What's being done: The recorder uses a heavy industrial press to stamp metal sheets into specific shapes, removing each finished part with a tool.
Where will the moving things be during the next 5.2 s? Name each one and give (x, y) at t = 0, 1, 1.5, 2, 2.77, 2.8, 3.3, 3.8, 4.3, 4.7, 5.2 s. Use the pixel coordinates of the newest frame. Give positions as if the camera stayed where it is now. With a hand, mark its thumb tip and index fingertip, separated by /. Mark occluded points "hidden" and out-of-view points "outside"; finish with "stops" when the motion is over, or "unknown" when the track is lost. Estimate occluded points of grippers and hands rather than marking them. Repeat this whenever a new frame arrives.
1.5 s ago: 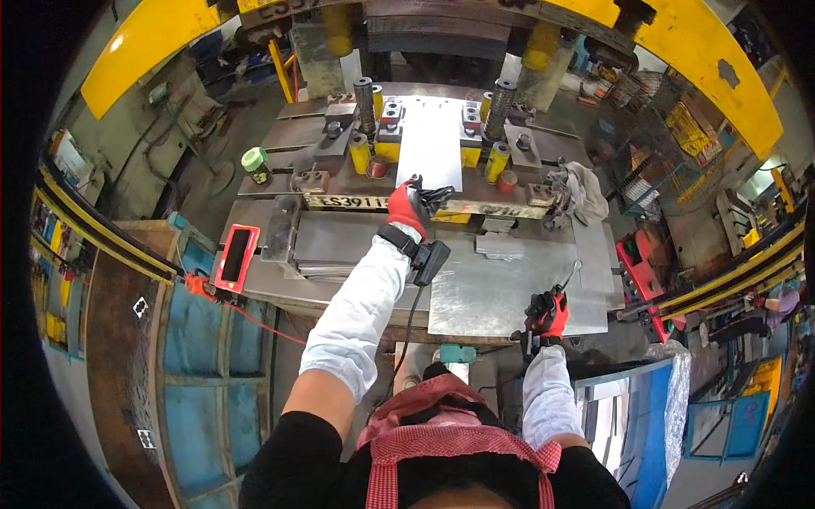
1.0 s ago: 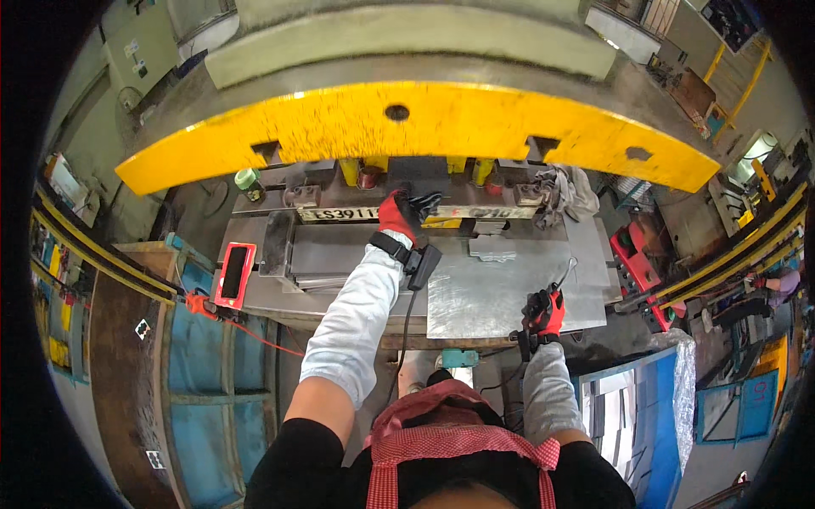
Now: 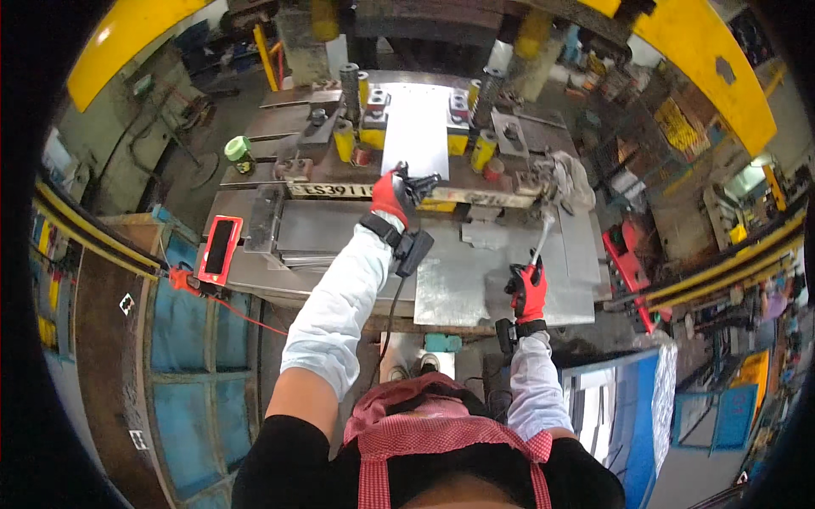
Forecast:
metal pickup tool with round head: (540, 247) (507, 249) (552, 272) (554, 276) (553, 276) (553, 275) (554, 275) (555, 276) (544, 244) (464, 109) (524, 240)
rectangular metal sheet: (416, 132) (423, 117) (424, 114) (424, 114) (424, 114) (424, 114) (424, 114) (424, 114) (424, 114) (424, 114) (413, 120)
left hand: (404, 160)/(419, 163) (397, 141)/(412, 143) (395, 181)/(402, 176) (355, 308)/(356, 280) (354, 306)/(355, 279) (354, 306)/(354, 279) (352, 305)/(354, 282) (353, 309)/(353, 286) (363, 301)/(358, 282) (421, 156)/(435, 162) (403, 145)/(416, 145)
right hand: (523, 267)/(535, 251) (509, 278)/(505, 276) (539, 294)/(540, 289) (543, 291)/(541, 293) (541, 290)/(540, 291) (541, 290)/(540, 291) (539, 290)/(540, 291) (544, 290)/(540, 290) (528, 279)/(536, 258) (458, 130)/(451, 125) (525, 268)/(520, 251)

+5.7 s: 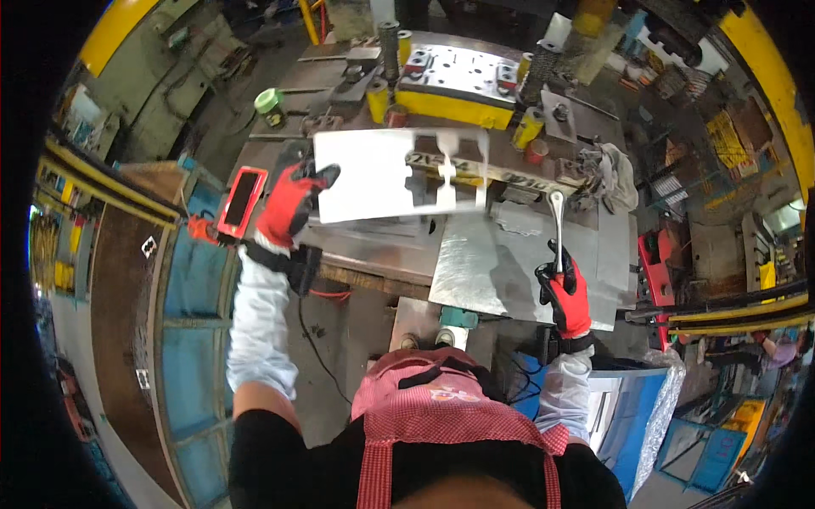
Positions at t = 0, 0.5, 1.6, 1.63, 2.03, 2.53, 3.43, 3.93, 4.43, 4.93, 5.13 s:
metal pickup tool with round head: (558, 232) (453, 276) (502, 113) (517, 127) (575, 272) (576, 272) (573, 270) (575, 269) (557, 191) (499, 180) (532, 252)
rectangular metal sheet: (400, 173) (419, 269) (455, 104) (458, 102) (456, 100) (465, 100) (462, 99) (461, 99) (448, 123) (361, 227) (243, 318)
small stamped metal part: hidden hidden hidden hidden hidden hidden hidden hidden hidden (460, 145) (504, 230)
left hand: (333, 184)/(335, 175) (369, 191)/(393, 189) (450, 154)/(458, 146) (456, 159)/(457, 146) (442, 145)/(463, 145) (439, 132)/(461, 135) (443, 140)/(456, 136) (432, 129)/(454, 133) (416, 169)/(439, 166) (319, 283)/(321, 274) (225, 370)/(227, 356)
right hand: (545, 280)/(551, 249) (491, 322)/(484, 270) (508, 148)/(512, 132) (515, 165)/(523, 142) (561, 280)/(548, 292) (562, 281)/(556, 280) (561, 279)/(553, 281) (562, 279)/(555, 280) (545, 225)/(543, 207) (510, 219)/(501, 204) (539, 288)/(533, 270)

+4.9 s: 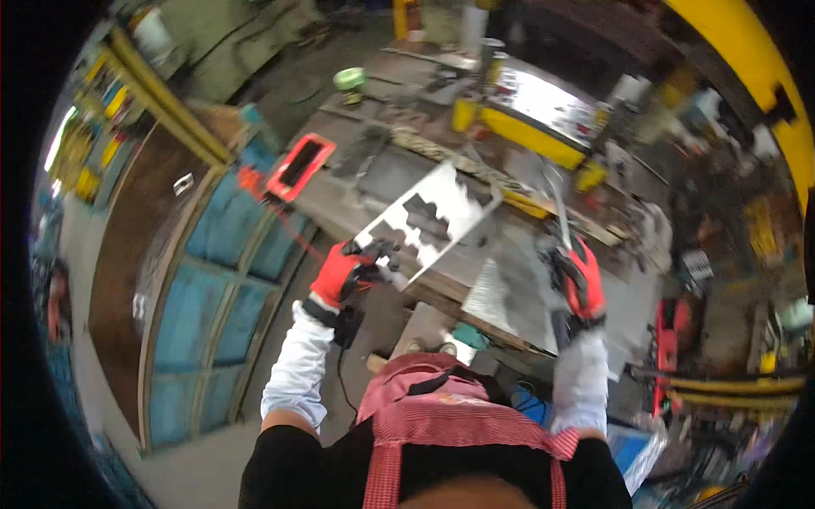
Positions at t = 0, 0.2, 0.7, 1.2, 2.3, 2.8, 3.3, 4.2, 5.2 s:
metal pickup tool with round head: (562, 214) (572, 288) (576, 278) (511, 221) (572, 240) (566, 209) (601, 284) (598, 308) (598, 306)
rectangular metal sheet: (422, 223) (275, 278) hidden hidden hidden hidden hidden hidden hidden
rectangular metal sheet: (410, 185) (410, 185) (410, 185) (410, 185) (550, 150) (546, 127) (544, 129) stops
small stamped metal part: (534, 172) (552, 260) (559, 251) hidden hidden hidden (561, 251) stops
left hand: (366, 265)/(370, 257) (240, 323)/(246, 310) (220, 221)/(227, 214) (370, 295)/(376, 289) (513, 146)/(520, 153) (508, 162)/(526, 172) (517, 151)/(532, 159) (510, 148)/(526, 155) (507, 145)/(523, 151)
right hand: (563, 251)/(557, 236) (570, 322)/(568, 304) (578, 301)/(573, 293) (520, 253)/(516, 235) (569, 293)/(570, 261) (572, 251)/(571, 243) (578, 302)/(587, 290) (575, 314)/(580, 305) (575, 313)/(578, 307)

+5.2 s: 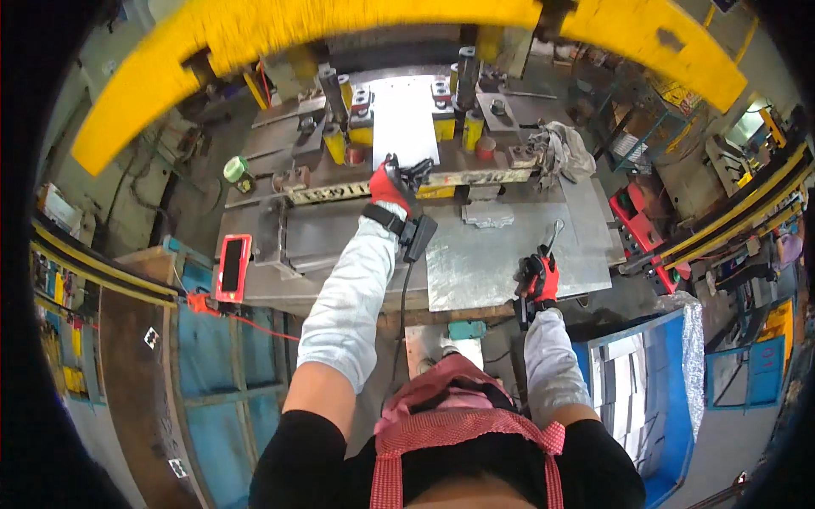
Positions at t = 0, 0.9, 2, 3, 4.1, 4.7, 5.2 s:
metal pickup tool with round head: (553, 239) (450, 107) (560, 248) (560, 248) (561, 249) (538, 206) (436, 94)
rectangular metal sheet: (404, 122) (407, 123) (408, 105) stops
small stamped metal part: hidden (417, 78) (494, 215) (494, 215) (494, 215) (494, 215) hidden
left hand: (389, 152)/(407, 149) (393, 161)/(410, 163) (378, 223)/(378, 212) (366, 306)/(362, 280) (363, 307)/(361, 281) (376, 304)/(363, 289) (413, 143)/(426, 143)
right hand: (536, 258)/(536, 252) (454, 144)/(448, 135) (546, 268)/(540, 261) (548, 263)/(547, 255) (550, 261)/(547, 262) (531, 237)/(528, 223) (447, 121)/(440, 123)

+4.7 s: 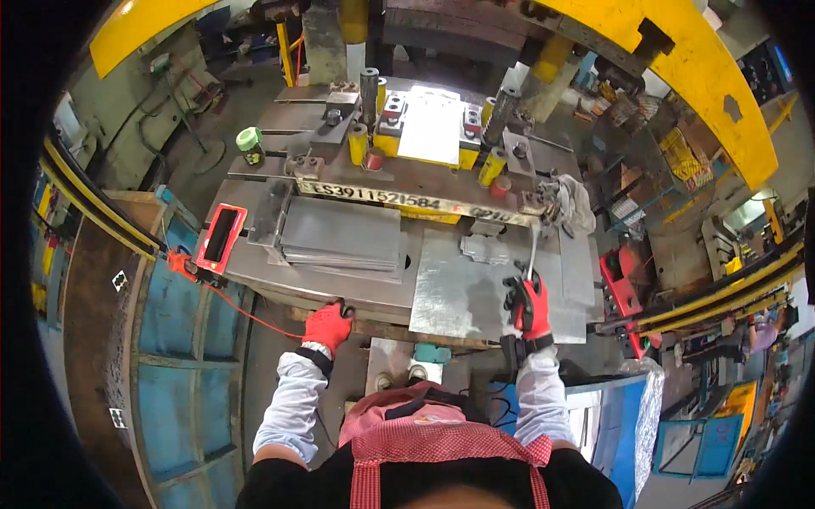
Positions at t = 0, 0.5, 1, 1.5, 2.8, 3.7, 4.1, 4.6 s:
metal pickup tool with round head: (532, 252) (465, 122) (506, 273) (511, 268) (500, 274) (510, 278) (478, 250) (425, 311)
rectangular metal sheet: (432, 125) (432, 125) (435, 136) (383, 243) (390, 303) (384, 310) (389, 313) (395, 299)
left hand: (353, 312)/(343, 294) (429, 163)/(440, 166) (402, 172)/(406, 167) (324, 213)/(324, 210) (334, 278)/(338, 273) (328, 280)/(330, 276) (341, 282)/(338, 285) (356, 244)/(363, 241)
right hand: (520, 280)/(519, 266) (469, 151)/(461, 151) (505, 295)/(497, 285) (510, 288)/(505, 280) (493, 296)/(489, 287) (508, 308)/(506, 291) (486, 280)/(489, 260) (464, 342)/(451, 306)

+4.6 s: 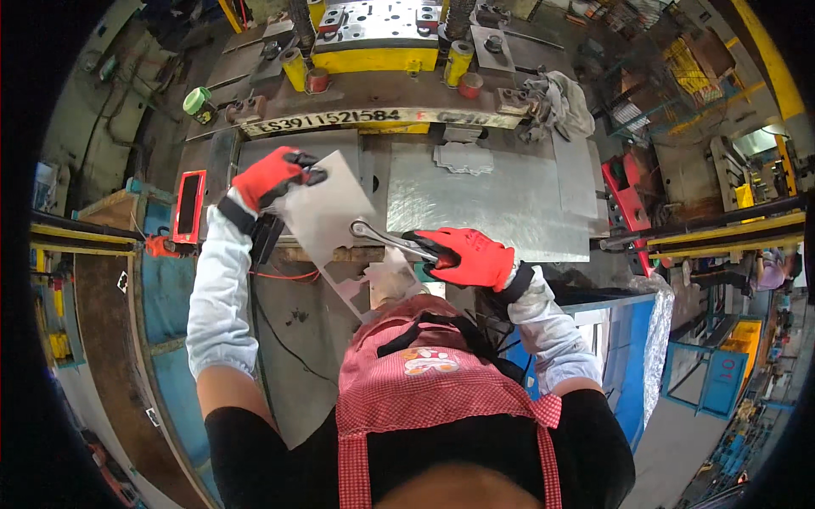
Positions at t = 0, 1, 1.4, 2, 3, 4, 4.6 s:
metal pickup tool with round head: (392, 241) (402, 51) (419, 51) (551, 199) (555, 201) (548, 195) (440, 50)
rectangular metal sheet: (346, 235) (372, 49) (382, 43) (378, 49) (388, 50) (368, 50) (386, 55)
left hand: (309, 178)/(319, 172) (372, 111)/(386, 95) (379, 100)/(394, 90) (360, 91)/(384, 86) (369, 87)/(392, 84) (350, 88)/(378, 84) (376, 102)/(396, 98)
right hand: (441, 272)/(422, 232) (416, 81)/(411, 77) (433, 88)/(431, 88) (523, 212)/(523, 209) (528, 212)/(528, 216) (522, 207)/(520, 210) (453, 88)/(449, 82)

